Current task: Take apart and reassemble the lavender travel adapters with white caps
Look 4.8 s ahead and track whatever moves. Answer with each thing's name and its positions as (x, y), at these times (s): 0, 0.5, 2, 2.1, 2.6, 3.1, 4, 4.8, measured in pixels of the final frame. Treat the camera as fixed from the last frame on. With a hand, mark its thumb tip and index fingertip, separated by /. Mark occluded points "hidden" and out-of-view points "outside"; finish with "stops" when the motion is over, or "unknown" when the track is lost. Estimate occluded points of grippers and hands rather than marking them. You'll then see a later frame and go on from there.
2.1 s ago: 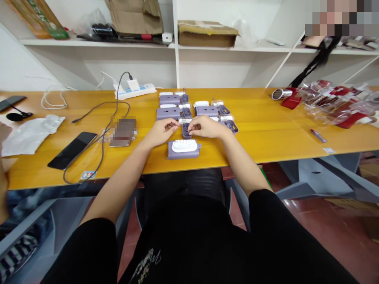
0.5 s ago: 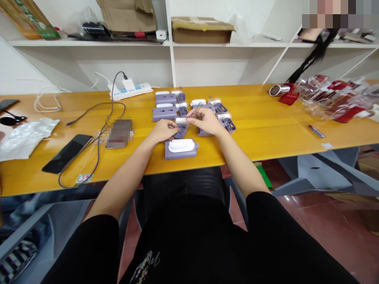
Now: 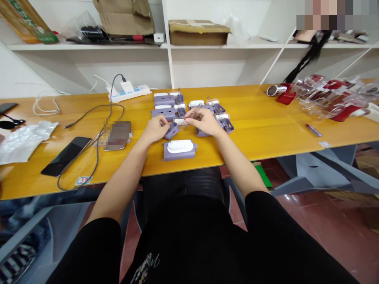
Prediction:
metal coil spring: (195, 115) (197, 114) (189, 115) (189, 114) (189, 111) (189, 112) stops
left hand: (172, 127)/(168, 126) (170, 120)/(165, 118) (178, 117)/(177, 118) (177, 118)/(177, 118) (177, 118)/(179, 119) (175, 124)/(180, 119) (176, 124)/(179, 117) (176, 127)/(180, 117)
right hand: (184, 121)/(185, 119) (185, 118)/(185, 115) (181, 120)/(179, 114) (181, 119)/(179, 113) (181, 116)/(181, 109) (180, 119)/(181, 114) stops

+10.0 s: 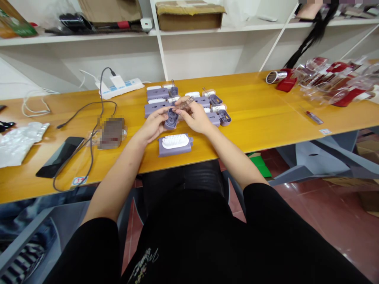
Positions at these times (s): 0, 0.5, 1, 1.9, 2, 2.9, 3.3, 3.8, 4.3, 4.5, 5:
lavender body with white oval brush: (175, 145) (175, 145) (175, 145) (175, 145) (175, 145) (175, 145) (175, 145) (173, 146) (166, 145) (166, 145) (168, 147)
lavender end cap: (171, 119) (170, 118) (172, 118) (169, 113) (170, 113) (172, 113) (174, 110) (221, 125) (213, 137) (213, 136) (192, 142)
metal coil spring: (184, 105) (177, 102) (184, 114) (182, 122) (185, 122) (180, 107) (159, 90) (204, 122) (196, 139) (196, 139) (185, 143)
left hand: (170, 117)/(174, 109) (169, 116)/(172, 107) (172, 119)/(173, 106) (172, 116)/(171, 102) (172, 116)/(170, 101) (171, 115)/(172, 104) (169, 110)/(168, 97) (170, 159)/(171, 137) (165, 155)/(163, 135) (164, 155)/(162, 135) (166, 158)/(166, 137)
right hand: (176, 110)/(174, 105) (175, 114)/(173, 100) (171, 123)/(173, 116) (173, 122)/(172, 118) (174, 121)/(173, 119) (171, 123)/(170, 103) (173, 124)/(169, 96) (220, 135)/(211, 115) (216, 146)/(202, 129) (216, 146)/(201, 128) (195, 151)/(180, 135)

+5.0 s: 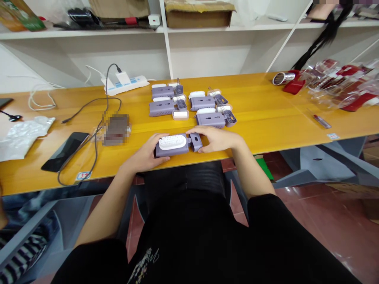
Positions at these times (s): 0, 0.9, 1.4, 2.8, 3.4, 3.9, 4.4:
lavender body with white oval brush: (172, 146) (173, 146) (174, 146) (176, 146) (181, 144) stops
left hand: (170, 157)/(170, 136) (171, 156)/(172, 136) (172, 157)/(173, 137) (173, 158)/(172, 134) (162, 150)/(163, 147) stops
right hand: (199, 151)/(184, 135) (197, 152)/(186, 140) (197, 152)/(186, 137) (189, 156)/(181, 135) (194, 154)/(186, 134) stops

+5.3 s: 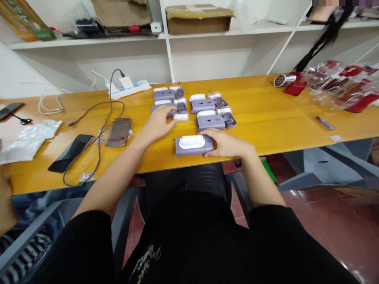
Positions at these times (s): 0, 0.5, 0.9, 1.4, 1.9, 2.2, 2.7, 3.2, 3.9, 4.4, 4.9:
small white cap insert: (181, 118) (180, 125) (180, 124) (178, 131) (164, 130) (167, 142) (167, 144) (167, 145) stops
translucent pink cover: (181, 116) (180, 123) (181, 121) (178, 124) (181, 119) stops
left hand: (173, 122)/(175, 114) (177, 128)/(176, 128) (180, 127)/(184, 116) (179, 139)/(178, 110) (168, 134)/(170, 122) (173, 145)/(171, 135) (172, 146)/(166, 135) (173, 146)/(168, 137) (175, 151)/(169, 141) (175, 153)/(171, 142) (176, 152)/(173, 142)
right hand: (205, 157)/(196, 136) (207, 155)/(198, 136) (185, 121)/(185, 117) (187, 126)/(183, 121) (185, 119)/(187, 120) (186, 123)/(182, 112) (191, 156)/(185, 133) (190, 155)/(183, 133) stops

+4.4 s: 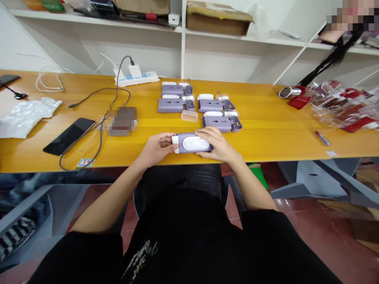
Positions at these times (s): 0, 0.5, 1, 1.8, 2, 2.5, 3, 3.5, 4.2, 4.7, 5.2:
small white cap insert: (175, 143) (176, 142) (176, 142) (177, 141) (177, 139) (178, 135) (175, 139) (174, 138) (174, 138) (178, 141) (178, 142)
translucent pink cover: (189, 116) (189, 116) (189, 116) (189, 116) (189, 116) (189, 116) (189, 116) (189, 116) (189, 116) (191, 116) (175, 127)
left hand: (182, 149)/(177, 137) (183, 148)/(180, 138) (181, 146)/(180, 133) (184, 155)/(178, 130) (183, 153)/(177, 132) (183, 147)/(177, 133) (184, 145)/(182, 139) (183, 145)/(179, 138) (181, 144)/(172, 138) (183, 121)/(189, 113) (175, 128)/(179, 120)

